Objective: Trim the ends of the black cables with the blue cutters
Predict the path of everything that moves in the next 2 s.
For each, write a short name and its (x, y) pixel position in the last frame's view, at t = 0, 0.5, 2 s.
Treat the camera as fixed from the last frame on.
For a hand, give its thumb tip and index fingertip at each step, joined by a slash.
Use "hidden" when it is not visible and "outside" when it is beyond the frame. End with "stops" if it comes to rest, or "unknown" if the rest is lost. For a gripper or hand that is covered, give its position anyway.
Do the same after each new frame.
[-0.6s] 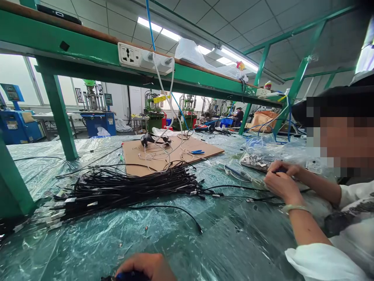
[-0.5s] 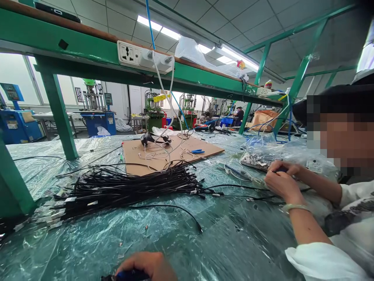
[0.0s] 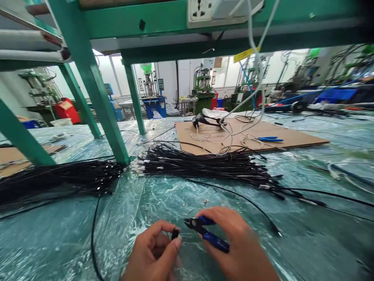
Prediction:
blue-handled cutters: (206, 231) (203, 238) (203, 242)
black cable with connector end: (94, 256) (96, 272) (96, 275)
right hand: (202, 236)/(193, 222) (209, 234)/(197, 225) (210, 237)/(198, 228)

